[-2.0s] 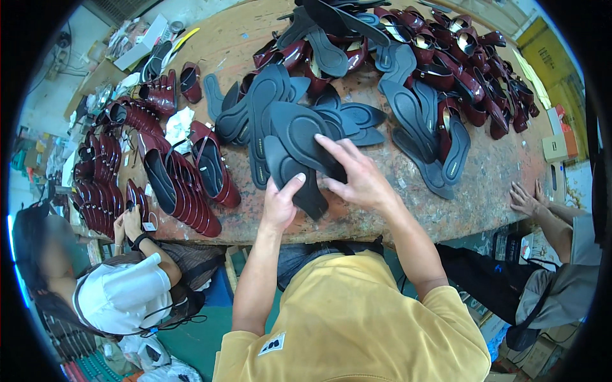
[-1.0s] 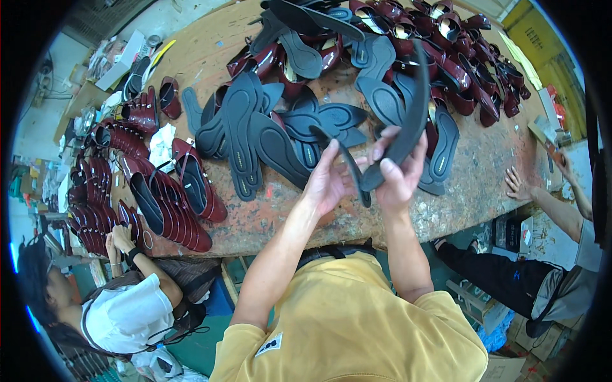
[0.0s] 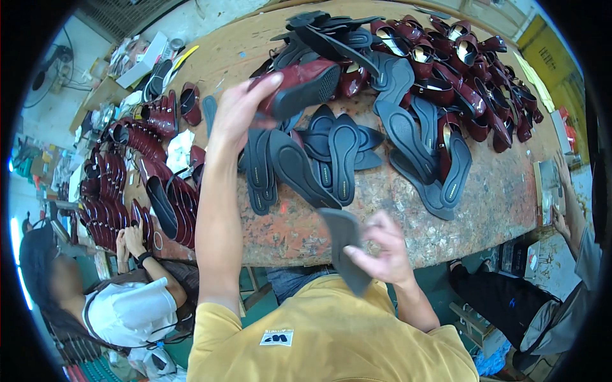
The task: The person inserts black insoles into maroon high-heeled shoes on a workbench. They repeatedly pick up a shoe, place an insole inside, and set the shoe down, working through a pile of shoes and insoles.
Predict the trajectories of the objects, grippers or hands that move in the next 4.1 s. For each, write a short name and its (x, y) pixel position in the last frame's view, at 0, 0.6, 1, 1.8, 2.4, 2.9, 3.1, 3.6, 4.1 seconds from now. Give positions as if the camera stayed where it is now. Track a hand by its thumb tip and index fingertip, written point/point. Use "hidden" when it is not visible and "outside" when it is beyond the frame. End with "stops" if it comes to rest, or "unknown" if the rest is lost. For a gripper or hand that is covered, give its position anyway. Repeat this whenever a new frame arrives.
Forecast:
black insole: (345, 248) (355, 136) (361, 203) (321, 234) (317, 230) (319, 228) (325, 227) (338, 226) hidden
maroon high-heeled shoe: (296, 88) (325, 228) (326, 230) (325, 230) (321, 232) (336, 224) (337, 226) (337, 225) (332, 228)
left hand: (279, 77)/(281, 90) (292, 255)/(290, 249) (317, 270)/(327, 259) (291, 255)/(281, 229) (300, 258)/(300, 235) (311, 258)/(321, 229) (306, 253)/(321, 231) (311, 252)/(341, 228) (330, 252)/(349, 232)
right hand: (350, 249)/(357, 243) (350, 124)/(352, 121) (358, 217)/(361, 200) (313, 240)/(302, 234) (335, 236)/(328, 212) (324, 247)/(319, 228) (343, 235)/(343, 225) (353, 240)/(356, 190) (355, 237)/(356, 193)

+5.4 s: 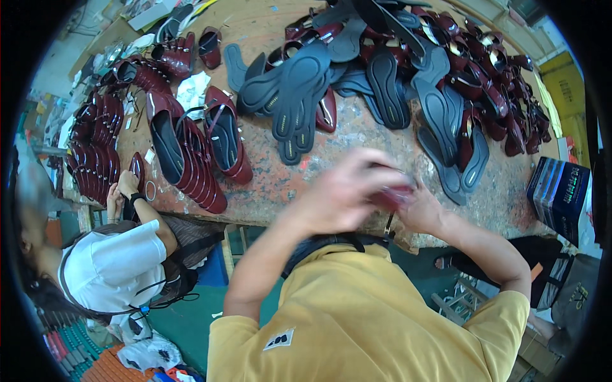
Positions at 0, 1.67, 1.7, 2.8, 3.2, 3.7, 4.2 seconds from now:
maroon high-heeled shoe: (390, 191) (224, 135) stops
maroon high-heeled shoe: (325, 110) (325, 110) (325, 110) (298, 114) (341, 159) (343, 197) (347, 195)
black insole: hidden (384, 176) (384, 176) (372, 199) (363, 108) (383, 172) (336, 197)
left hand: (370, 206)/(403, 182) (245, 107)/(241, 84) (254, 91)/(258, 68) (289, 144)/(279, 140) (301, 204)/(295, 196) (336, 235)/(347, 221) (305, 214)/(299, 188)
right hand: (396, 216)/(385, 201) (381, 183)/(389, 160) (380, 188)/(392, 163) (370, 212)/(380, 194) (353, 119)/(365, 111) (383, 183)/(385, 167) (334, 203)/(325, 197)

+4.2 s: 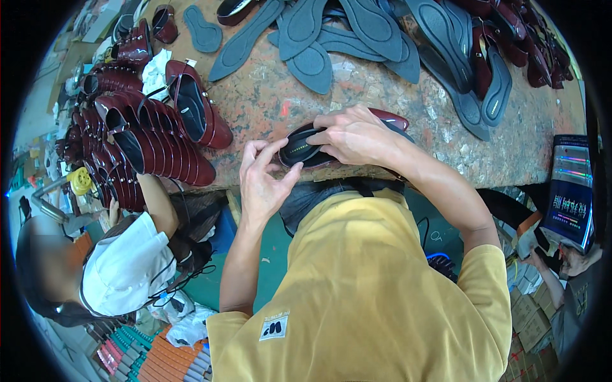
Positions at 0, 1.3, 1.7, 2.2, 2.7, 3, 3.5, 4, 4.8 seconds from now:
maroon high-heeled shoe: (342, 137) (357, 133) (349, 133) (371, 123) (370, 112) (392, 67) (458, 97) (165, 71) (210, 125)
black insole: (330, 141) (339, 136) (339, 136) (371, 123) hidden hidden hidden hidden hidden
left hand: (297, 166)/(284, 139) (324, 169)/(339, 136) (310, 168)/(332, 144) (350, 168)/(373, 130) (371, 150)/(377, 121) (364, 100)/(362, 51) (432, 131)/(465, 105) (178, 149)/(159, 151) (240, 254)/(239, 251)
right hand: (328, 148)/(318, 143) (353, 155)/(345, 132) (360, 156)/(354, 130) (385, 143)/(385, 88) (388, 136)/(384, 85) (394, 115)/(393, 99) (419, 129)/(404, 113) (393, 98)/(387, 79) (365, 92)/(364, 87)

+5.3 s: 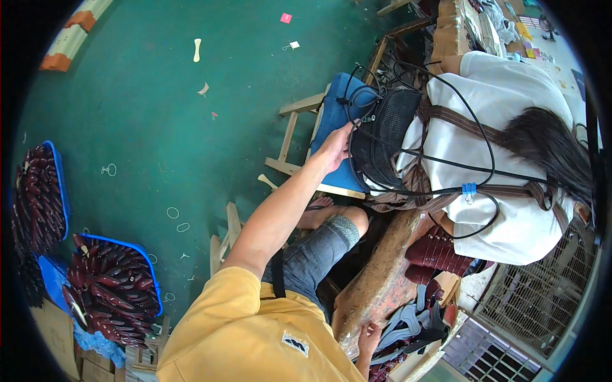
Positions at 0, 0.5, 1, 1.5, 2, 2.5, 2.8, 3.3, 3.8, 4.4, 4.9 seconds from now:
black mesh waist bag: (384, 138) (393, 139) (401, 135) (401, 135) (416, 141) (412, 145) (414, 144) (411, 145) (412, 150) (399, 156) (399, 156)
left hand: (355, 123)/(366, 131) (393, 155)/(384, 135) (407, 163)/(379, 125) (397, 135)/(383, 119) (418, 152)/(388, 117) (414, 149)/(381, 116) (414, 144)/(381, 110) (413, 144)/(375, 107) (416, 151)/(379, 110) (334, 165)/(331, 134) (422, 285)/(436, 282)
right hand: (365, 324)/(369, 325) (365, 326)/(372, 327) (365, 329)/(373, 326) (362, 329)/(371, 328) (361, 326)/(366, 327) (363, 324)/(368, 324) (363, 325)/(368, 324) (364, 322)/(367, 322) (359, 324)/(364, 325) (399, 302)/(410, 299) (403, 320)/(416, 316)

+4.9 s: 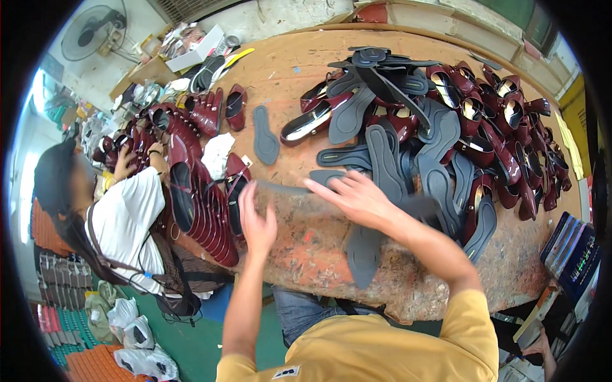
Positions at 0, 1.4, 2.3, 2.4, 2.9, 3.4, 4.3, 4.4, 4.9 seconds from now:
maroon high-heeled shoe: (320, 93) (342, 264) (346, 264) (342, 264) (353, 263) (348, 262) (345, 263) (344, 265) (409, 270)
black insole: hidden (401, 265) (344, 265) (339, 263) (357, 262) (344, 261) (349, 263) (344, 266) (328, 260)
bunch of black insoles: (378, 181) (379, 194) stops
left hand: (270, 202)/(255, 183) (334, 298)/(341, 286) (309, 286)/(305, 267) (307, 287)/(302, 268) (325, 286)/(346, 260) (311, 283)/(335, 268) (329, 287)/(349, 268) (322, 282)/(329, 248) (388, 288)/(424, 276)
right hand: (338, 199)/(318, 185) (391, 262)/(403, 254) (327, 273)/(318, 263) (333, 272)/(327, 256) (377, 272)/(380, 256) (357, 285)/(355, 259) (363, 280)/(373, 239) (362, 280)/(368, 245) (378, 289)/(363, 259)

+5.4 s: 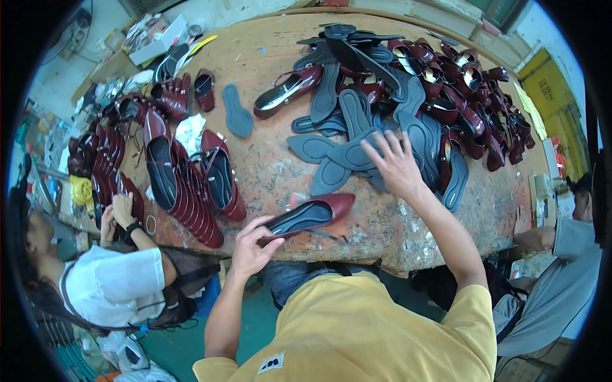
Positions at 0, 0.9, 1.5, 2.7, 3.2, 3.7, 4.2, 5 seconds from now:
maroon high-heeled shoe: (304, 217) (258, 154) stops
black insole: (298, 219) (259, 156) stops
black insole: hidden (362, 130) (325, 142) (321, 150) (333, 136) (303, 130) stops
black insole: hidden (363, 181) (349, 178) (347, 191) (358, 185) (354, 190) (337, 200) (333, 202)
left hand: (281, 243)/(276, 235) (354, 163)/(342, 135) (311, 167)/(318, 162) (310, 175)/(316, 170) (317, 165)/(322, 156) (334, 172)/(332, 163) (319, 185)/(316, 184) (294, 174)/(295, 178)
right hand: (382, 167)/(365, 146) (365, 186)/(368, 173) (359, 190)/(358, 181) (349, 173)/(345, 170) (361, 166)/(360, 163) (359, 175)/(356, 168) (336, 192)/(335, 182) (337, 194)/(337, 184)

